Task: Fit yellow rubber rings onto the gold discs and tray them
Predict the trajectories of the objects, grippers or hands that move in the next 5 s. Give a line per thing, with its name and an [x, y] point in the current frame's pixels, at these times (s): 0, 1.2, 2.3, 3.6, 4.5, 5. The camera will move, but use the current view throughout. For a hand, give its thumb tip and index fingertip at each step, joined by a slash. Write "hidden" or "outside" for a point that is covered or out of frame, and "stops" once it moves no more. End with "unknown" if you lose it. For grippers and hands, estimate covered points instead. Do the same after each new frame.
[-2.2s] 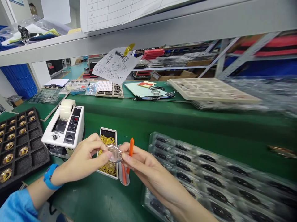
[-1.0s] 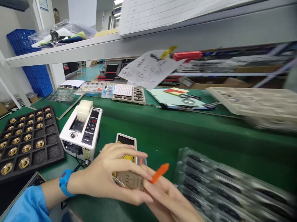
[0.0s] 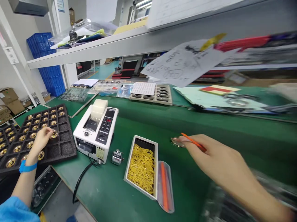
orange plastic stick: [195, 143] [230, 210] hidden [212, 182] [189, 172] [180, 202]
gold disc case: [178, 142] outside stops
gold disc case: [54, 134] [176, 143] [175, 158] [180, 164] [168, 151] [181, 158]
left hand: [53, 131]/[53, 132] [172, 142]/[169, 135] [190, 171]/[178, 158] [168, 170]/[180, 158] [162, 153]/[163, 145] [175, 160]/[168, 150]
right hand: [181, 141]/[177, 145] [203, 186]/[177, 178] [279, 184]/[250, 174] [184, 169]/[183, 177] [168, 160]/[166, 170] [185, 186]/[177, 187]

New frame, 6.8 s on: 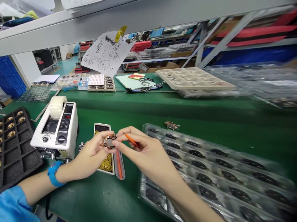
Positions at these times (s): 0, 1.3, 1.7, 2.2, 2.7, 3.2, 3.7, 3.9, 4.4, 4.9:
orange plastic stick: [133, 141] [121, 149] [144, 162] [138, 162] [137, 161] [157, 154] [142, 171] [140, 167] [137, 157] [130, 155]
gold disc case: [110, 142] [110, 144] [113, 147] [110, 149] [109, 150] [110, 151] [107, 154] [108, 149] [108, 146] [110, 144]
left hand: [112, 147]/[116, 134] [109, 144]/[112, 148] [121, 149]/[112, 147] [115, 151]/[117, 142] [113, 151]/[119, 141] [115, 150]/[108, 147] [115, 159]/[107, 155] [118, 152]/[110, 152] [120, 147]/[110, 150] [119, 145]/[110, 149]
right hand: [115, 140]/[114, 146] [116, 143]/[113, 147] [122, 144]/[114, 146] [116, 147]/[111, 150] [118, 146]/[113, 148] [130, 140]/[128, 146] [117, 153]/[124, 172] [116, 150]/[121, 166] [113, 146]/[123, 162] [113, 146]/[128, 158]

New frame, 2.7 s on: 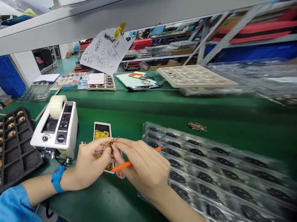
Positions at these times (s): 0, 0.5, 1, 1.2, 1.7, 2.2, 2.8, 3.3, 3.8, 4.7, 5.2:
orange plastic stick: [136, 160] [156, 153] [142, 170] [140, 166] [137, 156] [129, 154] [132, 157] [151, 153] [152, 150] [136, 147] [134, 147]
gold disc case: [109, 149] [109, 150] [106, 153] [107, 148] [107, 145] [110, 143] [110, 143] [116, 136] [117, 135] [114, 145] [113, 144]
left hand: [113, 150]/[118, 140] [115, 149]/[107, 146] [114, 158]/[106, 154] [117, 151]/[110, 151] [119, 146]/[109, 149] [119, 144]/[110, 148] [104, 143]/[111, 142] [65, 164]/[74, 164] [60, 159]/[60, 167] [115, 146]/[107, 154] [111, 145]/[106, 153]
right hand: [117, 145]/[112, 147] [130, 139]/[127, 145] [117, 152]/[123, 171] [116, 149]/[121, 165] [112, 145]/[123, 161] [113, 145]/[128, 157] [112, 138]/[115, 156] [118, 145]/[119, 148] [123, 145]/[121, 146] [123, 143]/[121, 151] [121, 141]/[120, 149]

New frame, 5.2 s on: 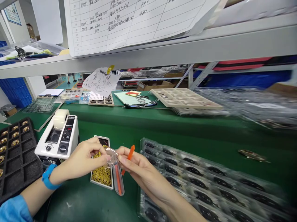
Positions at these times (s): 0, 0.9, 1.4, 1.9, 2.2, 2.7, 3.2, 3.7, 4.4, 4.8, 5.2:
orange plastic stick: [129, 159] [127, 164] [129, 171] [116, 140] [113, 133] [115, 130] [159, 156] [148, 157] [144, 172] [142, 164] [122, 175]
gold disc case: [111, 156] [106, 164] [109, 180] [106, 147] [106, 138] [105, 129] [111, 131] stops
gold disc case: [15, 142] [15, 142] [15, 142] [15, 143] [15, 144] [29, 129] [107, 141] [105, 140] [106, 147] [106, 148] [103, 147]
left hand: [109, 157]/[104, 164] [121, 171]/[122, 163] [117, 193]/[121, 172] [21, 141]/[20, 141] [20, 142]/[17, 142] [29, 133]/[24, 131] [110, 140]/[108, 134] [106, 140]/[107, 132] [113, 148]/[108, 137] [111, 147]/[108, 138] [107, 146]/[107, 138]
right hand: [117, 152]/[117, 161] [115, 161]/[109, 166] [117, 173]/[108, 174] unknown

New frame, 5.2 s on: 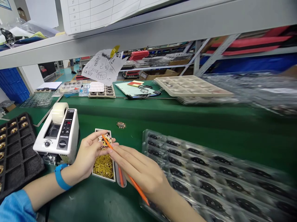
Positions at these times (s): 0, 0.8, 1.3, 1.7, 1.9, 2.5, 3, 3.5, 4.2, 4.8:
orange plastic stick: [126, 171] [128, 163] [129, 156] [135, 147] [128, 151] [127, 158] [131, 172] [154, 168] [167, 138] [219, 218]
gold disc case: [105, 141] [111, 146] [114, 153] [106, 139] [113, 148] [111, 143] [113, 144] [115, 146] [106, 141] [119, 150]
left hand: [109, 140]/[109, 132] [116, 152]/[116, 140] [114, 160]/[121, 144] [106, 145]/[108, 134] [110, 153]/[115, 140] [112, 149]/[112, 137] [117, 151]/[112, 137] [116, 148]/[113, 137] [108, 139]/[104, 134] [117, 149]/[116, 142]
right hand: [121, 159]/[106, 152] [118, 151]/[115, 153] [119, 150]/[119, 157] [117, 146]/[118, 149] [114, 148]/[112, 151] [114, 149]/[109, 152] [117, 152]/[113, 154] [130, 148]/[126, 150] [143, 141]/[149, 152] [207, 210]/[184, 204]

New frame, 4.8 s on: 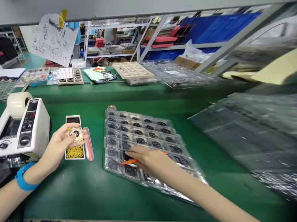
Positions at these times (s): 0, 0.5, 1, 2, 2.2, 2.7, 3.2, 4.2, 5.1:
orange plastic stick: [144, 158] [116, 133] [98, 124] [97, 126] [92, 134] [99, 127] [93, 133] [90, 146] [97, 149]
gold disc case: [76, 134] [78, 133] [79, 131] [79, 132] [78, 131] [79, 132] [78, 134] [78, 137] [78, 140]
black round plate: [127, 155] [102, 136] [79, 131] [79, 132] [77, 134] [79, 132] [78, 134] hidden hidden
left hand: [79, 132]/[79, 126] [80, 137]/[81, 123] [78, 137]/[81, 120] [81, 137]/[80, 123] [81, 137]/[80, 122] [81, 139]/[81, 123] [82, 138]/[79, 127] [80, 138]/[81, 139] [81, 141]/[82, 133]
right hand: [139, 156]/[128, 157] [105, 133]/[102, 139] [83, 128]/[86, 135] [84, 129]/[83, 136] [84, 132]/[81, 137] [84, 128]/[83, 135] [84, 130]/[83, 136] [82, 137]/[81, 140] [82, 138]/[80, 141]

